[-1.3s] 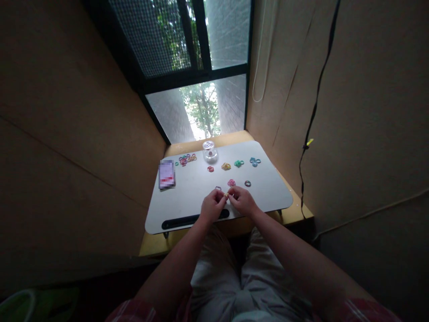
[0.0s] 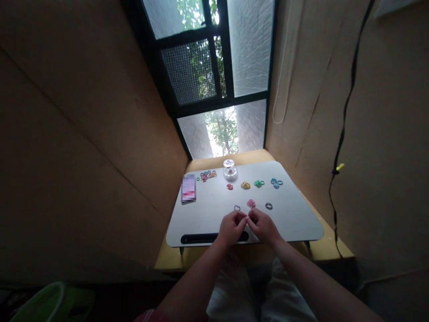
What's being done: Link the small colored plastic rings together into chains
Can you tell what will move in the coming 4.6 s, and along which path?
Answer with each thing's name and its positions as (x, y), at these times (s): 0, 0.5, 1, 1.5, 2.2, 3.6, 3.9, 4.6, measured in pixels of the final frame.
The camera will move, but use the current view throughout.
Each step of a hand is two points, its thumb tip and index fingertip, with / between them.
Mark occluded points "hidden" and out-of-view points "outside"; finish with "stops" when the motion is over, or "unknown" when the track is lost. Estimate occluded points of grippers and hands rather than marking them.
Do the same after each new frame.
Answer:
small yellow-orange ring: (247, 216) (246, 217) (245, 217) (240, 207) (245, 181) hidden hidden hidden
left hand: (247, 219)/(246, 220) (246, 220)/(246, 217) (245, 218)/(244, 221) (238, 204)/(238, 207) (243, 180)/(243, 180) (206, 182)/(207, 181) (207, 185)/(209, 184) (240, 223)/(242, 222)
right hand: (248, 218)/(250, 221) (248, 217)/(250, 221) (249, 218)/(251, 223) (249, 216)/(252, 221) (249, 218)/(252, 222) (248, 218)/(251, 223) (247, 217)/(251, 223) (247, 218)/(244, 211)

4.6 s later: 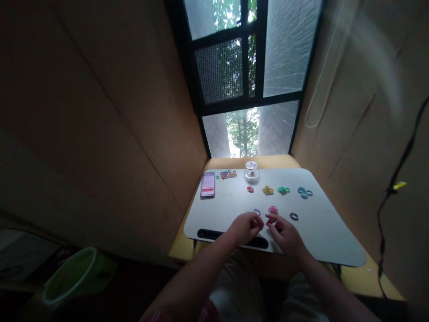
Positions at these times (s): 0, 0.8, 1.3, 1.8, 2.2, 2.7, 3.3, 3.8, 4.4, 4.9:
right hand: (269, 224)/(265, 216) (268, 228)/(269, 230) stops

